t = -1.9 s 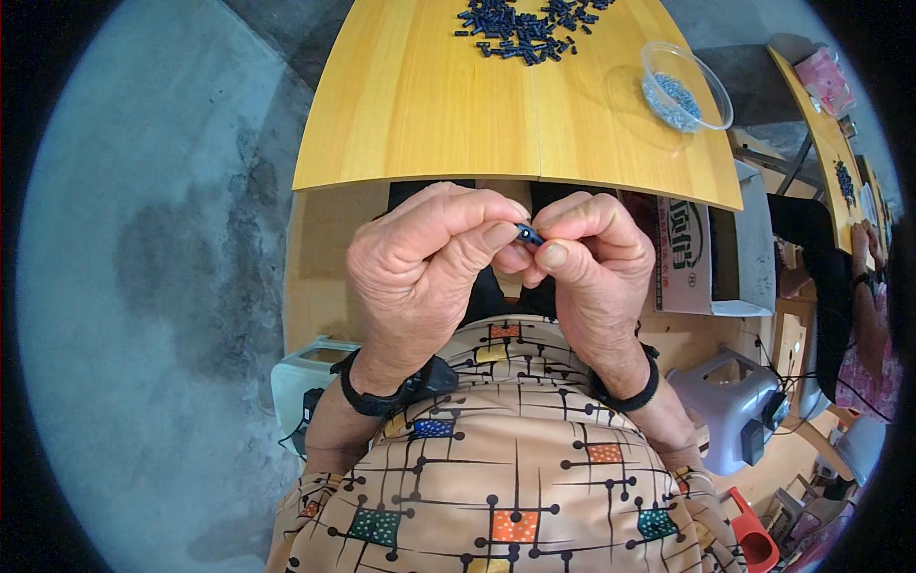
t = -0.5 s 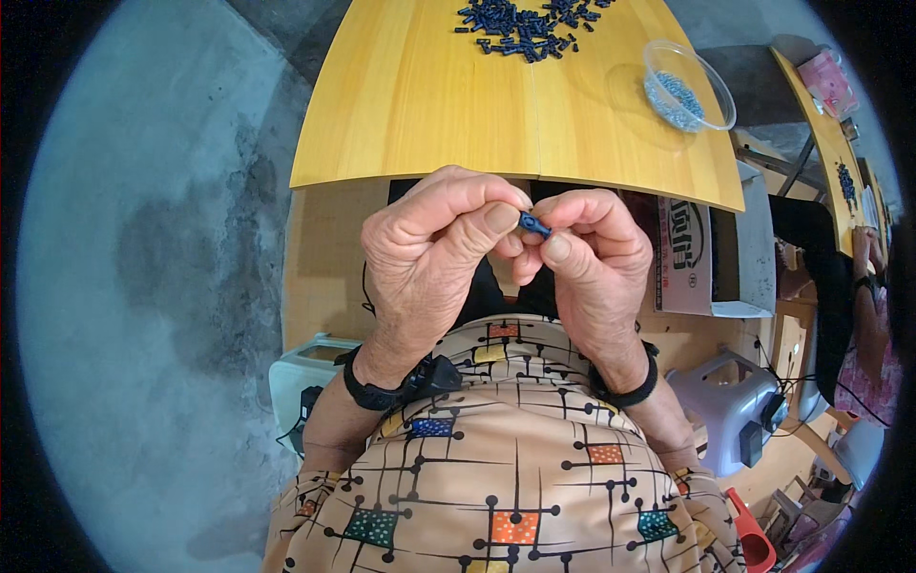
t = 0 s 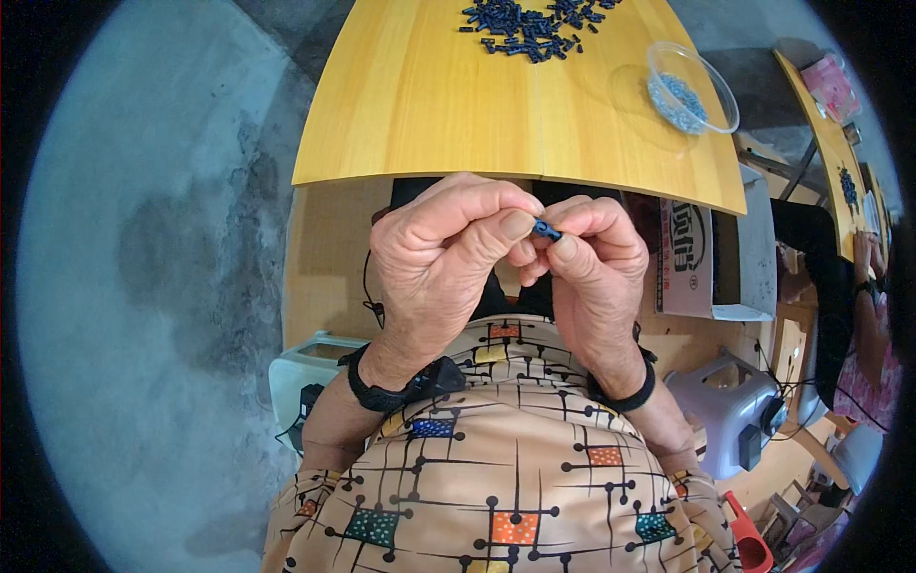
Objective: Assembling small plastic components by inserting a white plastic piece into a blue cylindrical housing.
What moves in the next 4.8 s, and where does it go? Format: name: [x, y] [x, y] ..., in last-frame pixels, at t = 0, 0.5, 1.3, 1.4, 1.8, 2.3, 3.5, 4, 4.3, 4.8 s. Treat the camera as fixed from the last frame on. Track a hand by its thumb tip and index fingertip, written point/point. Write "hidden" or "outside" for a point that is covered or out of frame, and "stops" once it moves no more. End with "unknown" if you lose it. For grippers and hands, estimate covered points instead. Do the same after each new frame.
blue cylindrical plastic assembly: [545, 229] [539, 223] [534, 229] [533, 226] [530, 215] [533, 215] [536, 224] [541, 226] [556, 252] [555, 254]
left hand: [525, 217]/[529, 205] [520, 215]/[522, 198] [520, 223]/[522, 208] [517, 220]/[522, 205] [511, 210]/[526, 192] [516, 209]/[527, 200] [530, 205]/[539, 206] [521, 199]/[537, 205] [544, 235]/[555, 224] [554, 264]/[565, 250]
right hand: [551, 244]/[555, 227] [560, 228]/[548, 229] [564, 232]/[547, 242] [561, 229]/[544, 239] [560, 228]/[544, 234] [559, 228]/[543, 231] [540, 229]/[544, 220] [538, 258]/[525, 176] [529, 287]/[523, 209] [525, 309]/[526, 215]

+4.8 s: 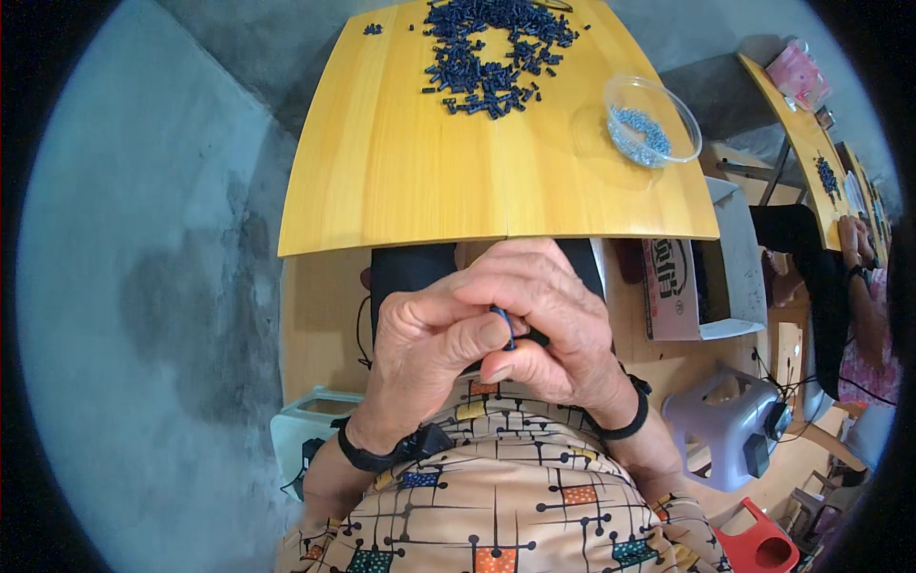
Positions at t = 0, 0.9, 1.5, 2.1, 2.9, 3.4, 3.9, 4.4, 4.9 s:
blue cylindrical plastic assembly: [505, 325] [539, 320] [543, 264] hidden hidden hidden hidden hidden hidden
left hand: [504, 335]/[518, 317] [526, 339]/[547, 315] [519, 260]/[539, 269] [517, 202]/[524, 196] [513, 97]/[513, 81] [539, 106]/[534, 100] [520, 105]/[526, 89] [549, 119]/[546, 111] [536, 160]/[530, 149]
right hand: [479, 378]/[476, 292] [519, 391]/[493, 298] [532, 290]/[519, 267] [739, 245]/[745, 220] [582, 194]/[579, 181] [570, 186]/[568, 175] stops

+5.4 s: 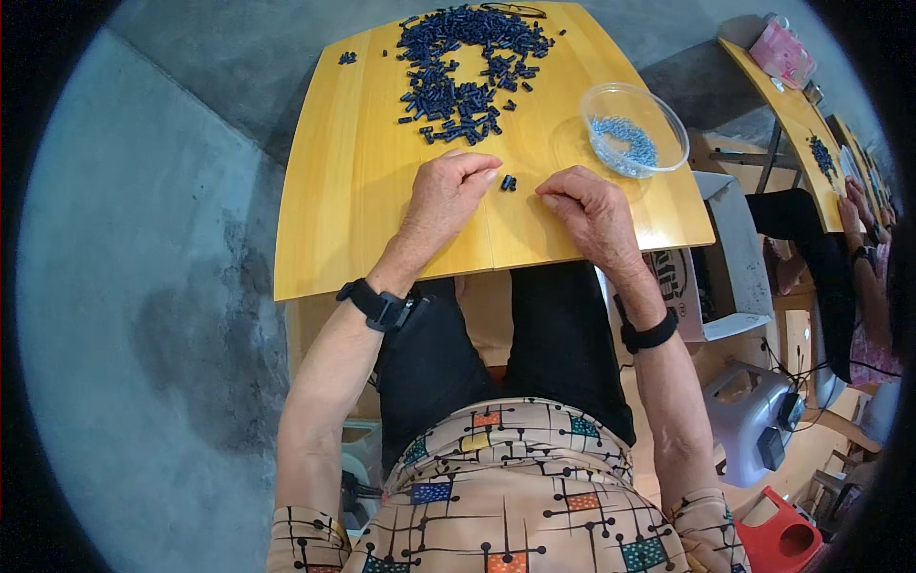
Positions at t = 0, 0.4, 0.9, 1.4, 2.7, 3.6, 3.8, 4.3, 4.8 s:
blue cylindrical housing: [505, 182] [507, 181] [496, 181] [475, 202] [490, 205] [480, 278] [480, 288] [480, 312] [478, 325]
small bluish-white plastic insert: hidden hidden hidden hidden hidden [519, 264] [511, 282] [506, 310] [506, 314]
left hand: [495, 173]/[494, 164] [514, 193]/[505, 174] [505, 194]/[500, 178] [476, 210]/[476, 194] [488, 214]/[490, 204] [480, 290]/[479, 264] [479, 300]/[474, 275] [477, 317]/[474, 293] [478, 333]/[473, 308]

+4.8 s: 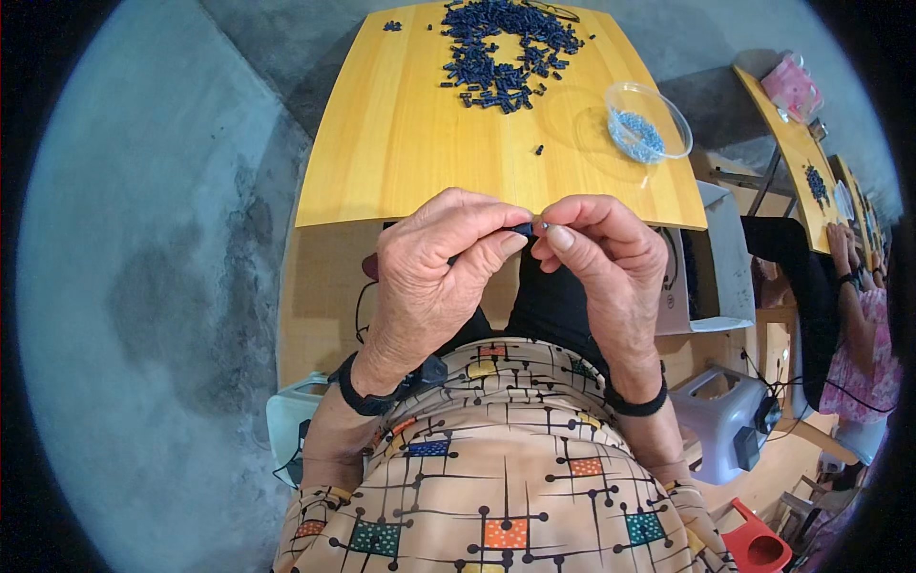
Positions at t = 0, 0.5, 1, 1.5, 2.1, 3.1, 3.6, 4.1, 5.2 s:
blue cylindrical housing: [522, 229] [528, 242] [517, 238] [531, 254] [530, 267] [487, 245] [441, 227] [435, 228] [454, 245]
small blue plastic plug: [540, 149] [540, 149] [540, 149] [540, 149] [540, 149] [540, 149] hidden hidden [474, 242]
small bluish-white plastic insert: [545, 226] [549, 232] [552, 237] [548, 250] [542, 267] hidden hidden hidden hidden
left hand: [519, 239]/[519, 216] [519, 248]/[527, 233] [510, 250]/[507, 225] [520, 265]/[518, 239] [516, 266]/[521, 251] [469, 242]/[480, 234] [416, 223]/[438, 221] [411, 228]/[432, 222] [430, 243]/[441, 229]
right hand: [554, 233]/[549, 214] [551, 241]/[548, 223] [566, 236]/[552, 223] [552, 253]/[537, 233] [551, 275]/[536, 247] [529, 209]/[516, 204] [544, 145]/[547, 139] [545, 153]/[536, 155] [483, 248]/[469, 227]

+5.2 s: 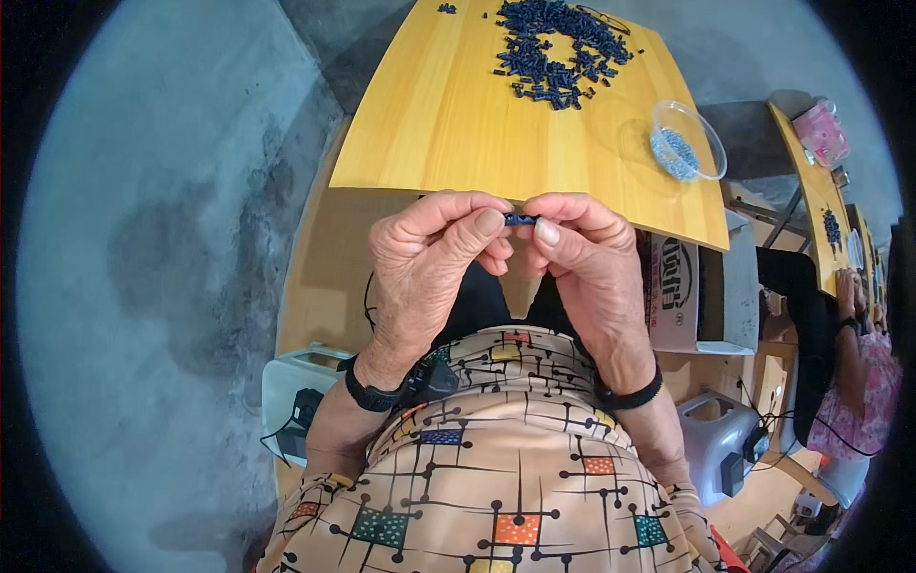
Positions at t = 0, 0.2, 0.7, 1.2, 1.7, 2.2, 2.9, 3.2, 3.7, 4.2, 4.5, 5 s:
blue cylindrical housing: [512, 219] [512, 224] [513, 237] [520, 246] [535, 263] [547, 269] [537, 232] [543, 215] [571, 208] stops
small blue plastic plug: [530, 221] [527, 225] [530, 238] [533, 251] [544, 264] [555, 271] [548, 240] [557, 230] [585, 224] [575, 225] [581, 225] [585, 235]
left hand: [491, 213]/[500, 202] [492, 216]/[501, 206] [500, 223]/[508, 220] [505, 230]/[511, 229] [522, 252]/[524, 247] [541, 272]/[539, 258] [525, 228]/[482, 150] [537, 218]/[496, 142] [539, 209]/[557, 230] [553, 208]/[567, 208] [560, 209]/[570, 210] [560, 213]/[572, 216]
right hand: [543, 226]/[529, 205] [536, 235]/[531, 212] [536, 247]/[530, 232] [541, 251]/[527, 217] [563, 250]/[525, 225] [577, 261]/[527, 224] [574, 241]/[509, 215] [588, 239]/[524, 202] [605, 233]/[558, 192] [594, 226]/[547, 190] [598, 223]/[555, 189] [592, 251]/[547, 182]

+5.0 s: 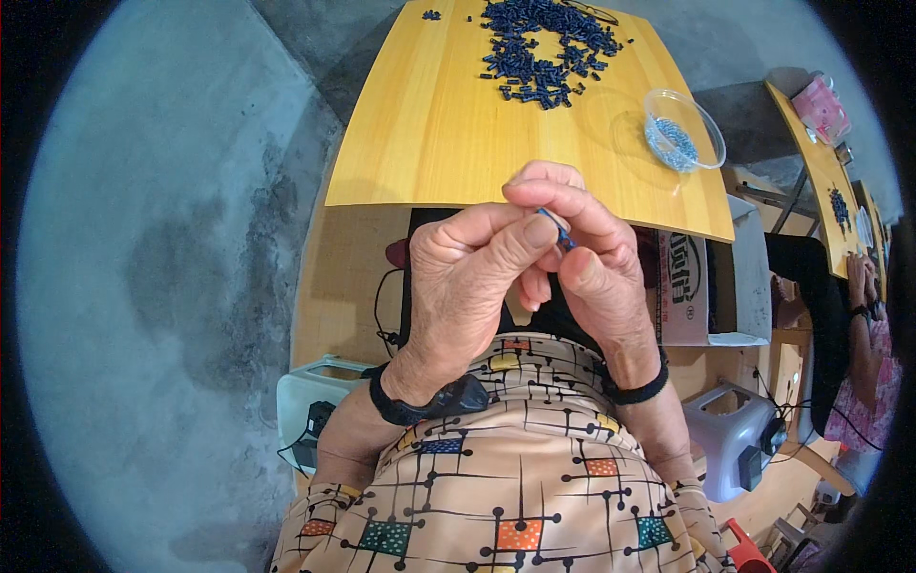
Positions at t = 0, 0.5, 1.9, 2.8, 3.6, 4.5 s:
blue cylindrical housing: [552, 222] [574, 253] [755, 270] hidden hidden hidden
small blue plastic plug: [568, 244] hidden [756, 273] hidden hidden hidden
small dark blue plastic part: hidden hidden hidden hidden [585, 96] [599, 121]
left hand: [540, 222]/[555, 224] [566, 257]/[576, 251] [520, 175]/[523, 162] unknown
right hand: [572, 261]/[524, 191] [575, 307]/[540, 240] [757, 273]/[764, 260] [601, 121]/[596, 105] [600, 103]/[587, 92] [608, 124]/[609, 124]

